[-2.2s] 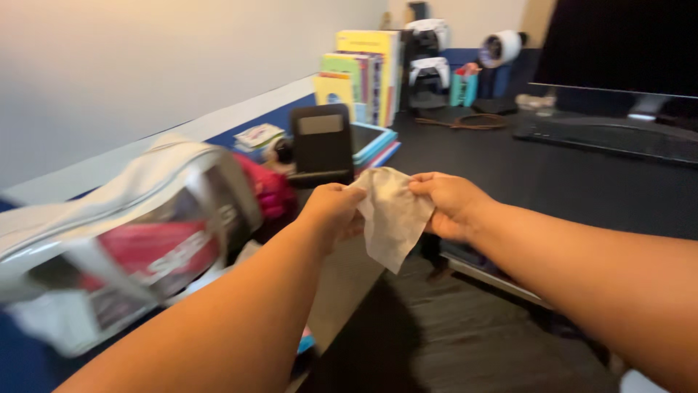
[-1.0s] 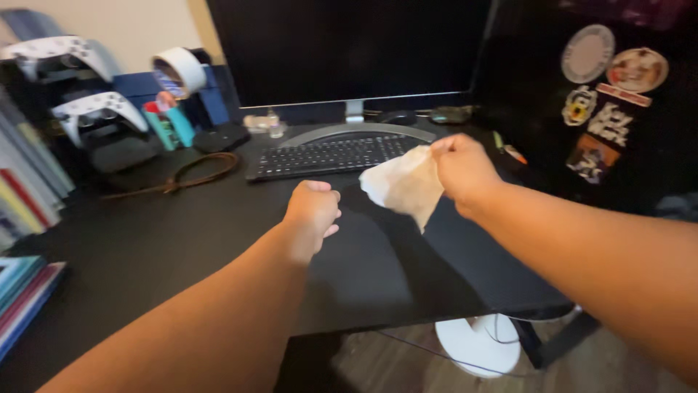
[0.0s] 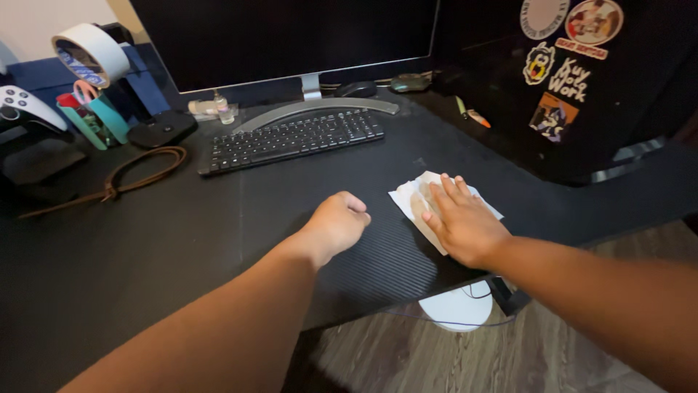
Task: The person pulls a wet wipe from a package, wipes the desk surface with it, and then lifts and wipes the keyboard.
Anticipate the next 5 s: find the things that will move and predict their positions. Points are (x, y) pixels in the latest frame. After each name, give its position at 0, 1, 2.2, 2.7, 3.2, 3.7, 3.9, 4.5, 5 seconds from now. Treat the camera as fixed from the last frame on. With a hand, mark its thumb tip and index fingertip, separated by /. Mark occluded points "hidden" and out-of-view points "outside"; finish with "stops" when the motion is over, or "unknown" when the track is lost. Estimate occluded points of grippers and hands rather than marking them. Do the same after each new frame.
white wet wipe: (438, 210) (460, 196) (491, 197) (500, 179) (489, 165) (486, 159) (489, 160) (489, 159) (485, 155)
mint green pen and small white-and-orange tube: (471, 114) (471, 114) (471, 114) (471, 114) (471, 114) (471, 114) (471, 114) (471, 114) (452, 104)
left hand: (369, 215)/(366, 210) (370, 204)/(367, 199) (347, 197)/(350, 196) (376, 173)/(375, 170) (417, 144)/(415, 139) (466, 127)/(470, 117) (485, 126)/(486, 120) (488, 121)/(471, 105) (467, 113)/(449, 101)
right hand: (424, 214)/(434, 184) (424, 201)/(445, 184) (462, 201)/(482, 187) (469, 184)/(495, 168) (461, 163)/(491, 152) (461, 163)/(488, 148) stops

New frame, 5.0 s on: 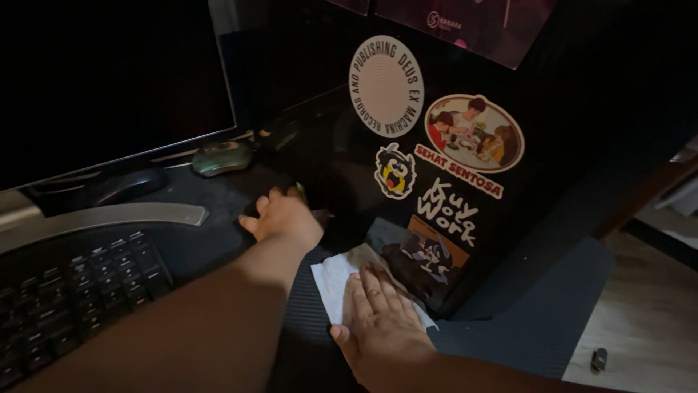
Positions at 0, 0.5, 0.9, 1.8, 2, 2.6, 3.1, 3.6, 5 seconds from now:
white wet wipe: (362, 294) (365, 295) (368, 298) (358, 264) (351, 246) (339, 210) (314, 196) (307, 191) (263, 248)
mint green pen and small white-and-orange tube: (301, 195) (305, 198) (290, 218) (177, 286) (162, 314) (151, 303) (141, 280) (133, 270) (47, 352)
left hand: (325, 215)/(296, 194) (309, 219)/(310, 211) (271, 234)/(275, 232) (173, 315)/(192, 291) (156, 340)/(185, 324) (146, 324)/(170, 302) (140, 300)/(157, 275) (125, 291)/(139, 265) (56, 386)/(77, 354)
right hand: (335, 325)/(359, 275) (339, 328)/(363, 278) (335, 327)/(361, 279) (327, 278)/(361, 253) (323, 267)/(352, 245) (320, 229)/(338, 216) (298, 216)/(310, 206) (283, 204)/(292, 197) (250, 275)/(234, 259)

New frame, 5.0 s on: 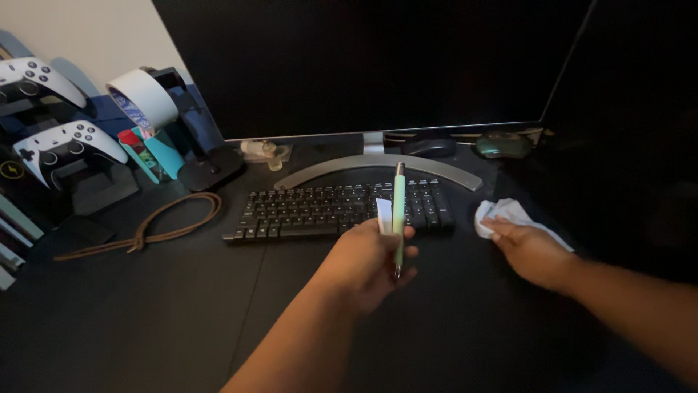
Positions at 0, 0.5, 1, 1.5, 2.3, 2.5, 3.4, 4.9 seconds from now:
white wet wipe: (510, 222) (464, 270) (469, 289) (606, 311) (577, 241) (566, 216) (510, 181) (457, 247)
mint green pen and small white-and-orange tube: (396, 218) (374, 241) (381, 257) (406, 268) (411, 229) (412, 223) (412, 221) (411, 237)
left hand: (398, 238)/(408, 227) (373, 261)/(389, 244) (380, 273)/(397, 257) (403, 284)/(422, 270) (410, 247)/(424, 236) (412, 237)/(426, 232) (414, 233)/(424, 222) (411, 251)/(426, 247)
right hand: (492, 238)/(479, 222) (450, 294)/(436, 275) (497, 280)/(471, 268) (665, 348)/(661, 309) (518, 256)/(565, 218) (518, 228)/(564, 199) (516, 187)/(506, 161) (466, 263)/(452, 260)

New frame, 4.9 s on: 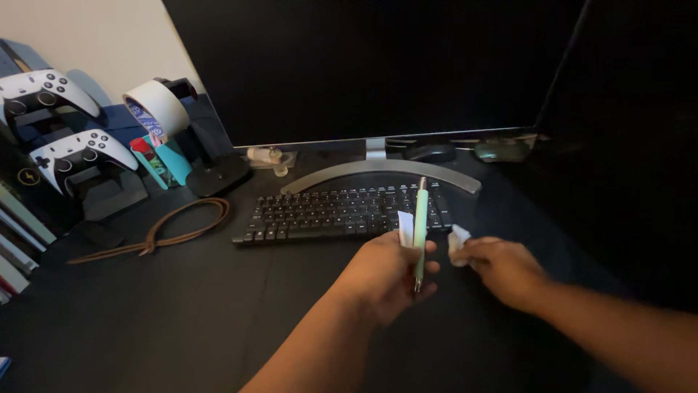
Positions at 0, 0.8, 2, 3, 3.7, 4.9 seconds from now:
white wet wipe: (460, 247) (387, 373) outside (643, 371) (498, 339) (598, 278)
mint green pen and small white-and-orange tube: (418, 235) (379, 281) (366, 318) (306, 343) (304, 336) (305, 336)
left hand: (418, 249)/(431, 244) (377, 300)/(393, 286) (354, 349)/(357, 324) (287, 375)/(296, 339) (283, 377)/(296, 334) (283, 370)/(293, 334)
right hand: (470, 262)/(455, 259) outside/(371, 389) outside (574, 376)/(628, 345) (444, 373)/(483, 321) (580, 285)/(595, 265)

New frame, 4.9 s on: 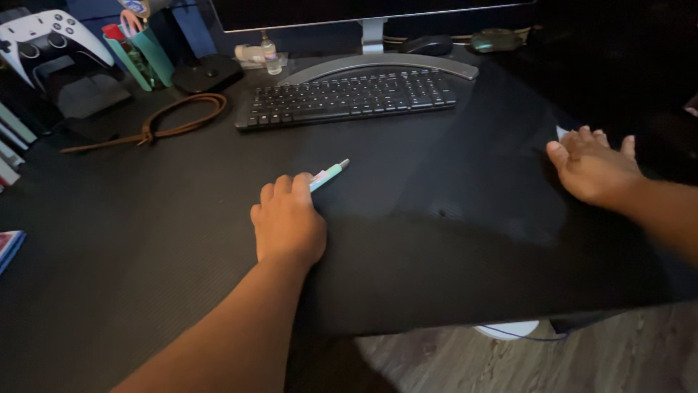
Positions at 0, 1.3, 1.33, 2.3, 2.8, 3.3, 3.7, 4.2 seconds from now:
white wet wipe: (569, 140) (450, 186) (451, 189) (573, 155) (521, 124) (448, 120) (424, 145) (445, 173)
right hand: (554, 144)/(567, 132) (426, 229)/(430, 183) (429, 234)/(432, 186) (547, 177)/(563, 147) (482, 131)/(509, 115) (411, 137)/(435, 117) (407, 162)/(413, 143) (465, 147)/(450, 132)

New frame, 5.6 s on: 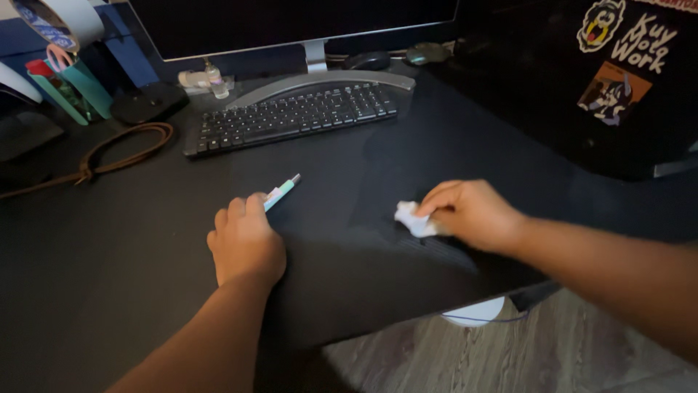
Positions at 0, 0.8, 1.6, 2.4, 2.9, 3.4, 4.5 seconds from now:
white wet wipe: (420, 221) (428, 207) (411, 245) (543, 265) (633, 208) (467, 235) (419, 237)
mint green pen and small white-and-orange tube: (274, 196) (277, 199) (280, 197) (278, 201) (277, 205) (280, 203) (280, 216)
left hand: (258, 226)/(261, 196) (262, 232)/(266, 200) (268, 231)/(270, 194) (267, 237)/(269, 200) (266, 237)/(269, 204) (266, 236)/(272, 205) (266, 241)/(264, 214)
right hand: (434, 223)/(418, 215) (441, 218)/(433, 212) (438, 242)/(418, 247) (568, 253)/(552, 264) (644, 206)/(627, 197) (461, 218)/(473, 222) (419, 237)/(404, 200)

